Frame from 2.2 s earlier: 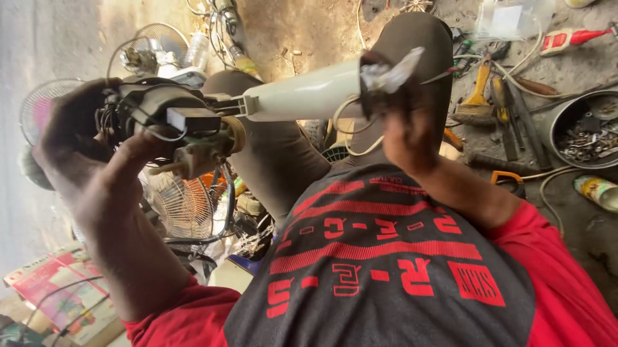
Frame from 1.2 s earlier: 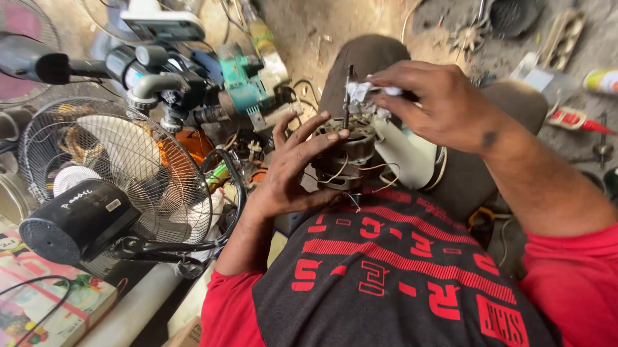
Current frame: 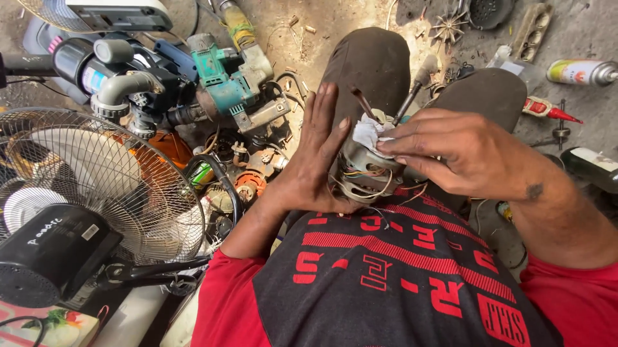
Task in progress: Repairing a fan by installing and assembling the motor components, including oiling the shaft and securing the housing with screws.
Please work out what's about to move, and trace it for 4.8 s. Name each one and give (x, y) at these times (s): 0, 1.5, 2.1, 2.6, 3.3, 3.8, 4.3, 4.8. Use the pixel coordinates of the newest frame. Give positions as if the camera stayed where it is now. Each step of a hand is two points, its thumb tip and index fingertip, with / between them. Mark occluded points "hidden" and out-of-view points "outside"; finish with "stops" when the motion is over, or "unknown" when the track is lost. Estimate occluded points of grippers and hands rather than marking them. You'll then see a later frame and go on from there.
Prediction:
fan motor with white plastic neck: (370, 162) (373, 164) (371, 162) (370, 163) (401, 139) (390, 140) (408, 129) (399, 120)
crumpled white rag: (372, 135) (397, 136) (428, 101) (433, 22) (561, 208) hidden hidden hidden
left hand: (376, 206)/(347, 127) (366, 201)/(360, 142) (359, 203)/(358, 144) (363, 207)/(356, 151) (414, 165)/(359, 123) (399, 153)/(348, 124) (431, 162)/(371, 116) (323, 77)/(327, 68)
right hand: (400, 160)/(379, 142) (404, 144)/(385, 134) (436, 125)/(425, 108) (547, 38)/(570, 26) (571, 203)/(572, 210) (497, 168)/(552, 126) (422, 164)/(408, 77) (431, 168)/(398, 93)

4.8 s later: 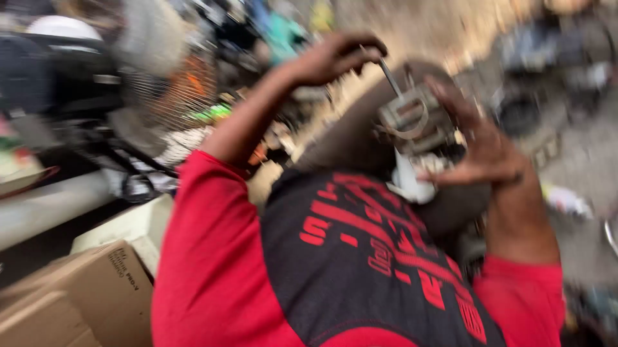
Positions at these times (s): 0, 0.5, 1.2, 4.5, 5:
fan motor with white plastic neck: (420, 123) (415, 126) (417, 128) hidden (332, 116)
left hand: (378, 57)/(383, 57) (379, 62)/(367, 76) (376, 64)/(371, 74) unknown
right hand: (424, 180)/(436, 88) (428, 185)/(429, 91) (429, 187)/(435, 88) (462, 155)/(466, 154) (492, 109)/(495, 108)

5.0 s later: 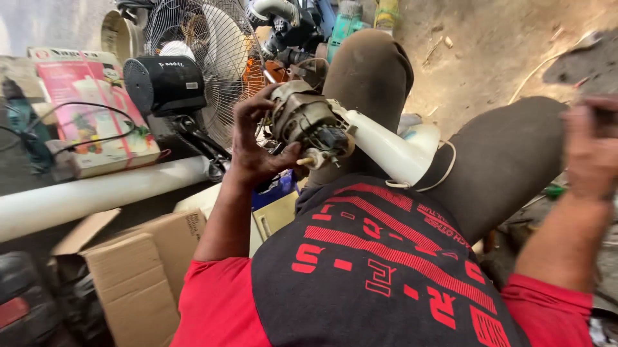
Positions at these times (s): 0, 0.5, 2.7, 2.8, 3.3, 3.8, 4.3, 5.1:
fan motor with white plastic neck: (311, 123) (318, 138) (278, 115) (286, 119) (302, 120) (316, 115) (322, 128) (316, 135)
left hand: (298, 143)/(267, 107) (319, 154)/(300, 101) (248, 142)/(236, 109) (271, 129)/(258, 94) (295, 112)/(274, 81) (313, 127)/(299, 88) (337, 137)/(320, 105) (325, 137)/(308, 115)
right hand: (570, 106)/(575, 104) (340, 122)/(337, 125) (561, 153)/(555, 156) (557, 151)/(558, 151) (553, 152)/(558, 153) (617, 84)/(608, 90) (342, 93)/(346, 81) (327, 111)/(330, 105)

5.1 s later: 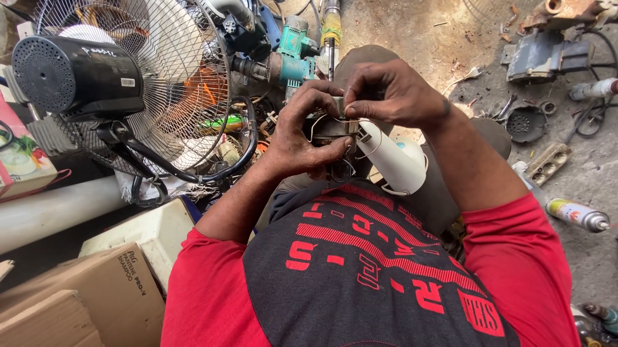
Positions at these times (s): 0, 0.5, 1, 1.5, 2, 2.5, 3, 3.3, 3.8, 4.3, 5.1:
fan motor with white plastic neck: (340, 135) (344, 121) (410, 129) (399, 119) (409, 95) (405, 104) (397, 103) (402, 100) (405, 107) (407, 111) (410, 112)
green and black screwdriver: hidden hidden (468, 185) (458, 183) (542, 170) (499, 131) (478, 128) (489, 127) (501, 133) (514, 144) (507, 143)
left hand: (348, 137)/(334, 115) (351, 120)/(340, 87) (402, 139)/(403, 95) (398, 129)/(393, 68) (411, 113)/(393, 40) (409, 121)/(397, 45) (400, 119)/(389, 51) (406, 118)/(394, 50) (405, 128)/(395, 54) (406, 126)/(397, 53) (414, 125)/(400, 55)
right hand: (345, 112)/(347, 107) (340, 86)/(348, 73) (502, 187)/(507, 183) (462, 187)/(464, 176) (530, 185)/(543, 179) (489, 149)/(515, 128) (471, 152)/(497, 134) (484, 159)/(527, 123) (503, 152)/(527, 123) (505, 157)/(538, 131) (516, 148)/(530, 125)

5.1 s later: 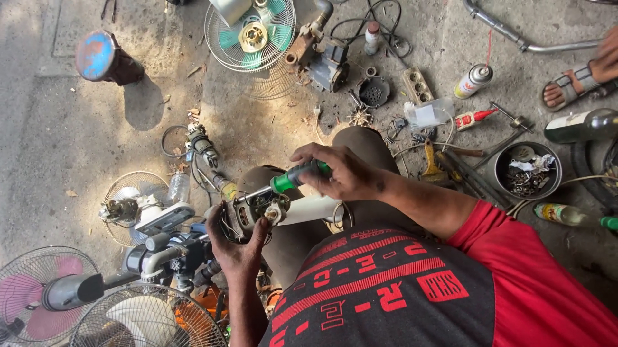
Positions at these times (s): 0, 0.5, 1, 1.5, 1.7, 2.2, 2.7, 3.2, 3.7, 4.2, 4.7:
fan motor with white plastic neck: (257, 212) (260, 208) (257, 208) (259, 211) (260, 212) (259, 210) (260, 209) (267, 208) (268, 208) (271, 206) (260, 214)
green and black screwdriver: (285, 182) (280, 179) (280, 178) (283, 179) (283, 180) (286, 179) (289, 180) (300, 182) (301, 177) (300, 178) (353, 162)
left hand: (265, 216)/(217, 203) (260, 218)/(223, 204) (262, 218)/(223, 203) (268, 219)/(226, 203) (269, 218)/(226, 201) (270, 217)/(227, 200) (268, 218)/(226, 202) (277, 216)/(234, 194) (279, 215)/(237, 194) (279, 212)/(240, 192) (209, 230)/(204, 205)
right hand: (303, 169)/(294, 154) (301, 175)/(289, 156) (298, 172)/(288, 154) (303, 173)/(292, 153) (302, 171)/(290, 150) (304, 174)/(294, 152) (306, 179)/(293, 156) (308, 191)/(295, 175) (302, 187)/(299, 171) (291, 186)/(303, 188) (397, 130)/(402, 134)

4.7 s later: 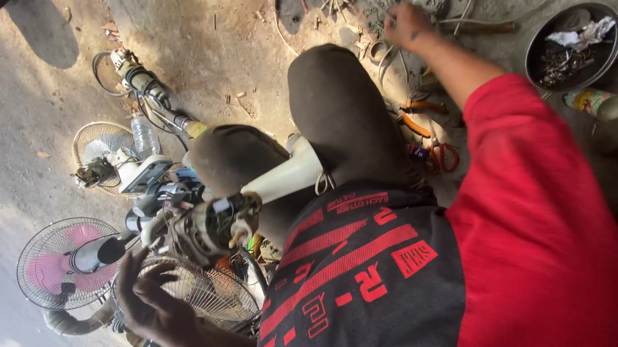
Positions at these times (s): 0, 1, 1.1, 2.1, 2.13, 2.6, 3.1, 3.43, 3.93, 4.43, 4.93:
fan motor with white plastic neck: (212, 227) (216, 210) (206, 204) (200, 202) (199, 204) (191, 206) (196, 216) (194, 239) (192, 234) (189, 226) (198, 271)
green and black screwdriver: (317, 120) (396, 42) (387, 37) (255, 190) (254, 190) (262, 210) (408, 28) (365, 27) (359, 45) (344, 89) (282, 240)
left hand: (155, 274)/(134, 251) (176, 265)/(188, 267) (179, 266)/(194, 269) (193, 272)/(199, 265) (193, 272)/(199, 264) (182, 268)/(202, 263) (165, 263)/(179, 270) (168, 276)/(156, 270) unknown
right hand: (386, 20)/(392, 25) (378, 12)/(376, 9) (370, 10)/outside (228, 202)/(233, 200) (227, 203)/(232, 200) (242, 226)/(231, 211) (392, 14)/(397, 14) (367, 37)/(367, 32) (362, 19)/(366, 35) (312, 85)/(312, 86) (256, 263)/(257, 268)

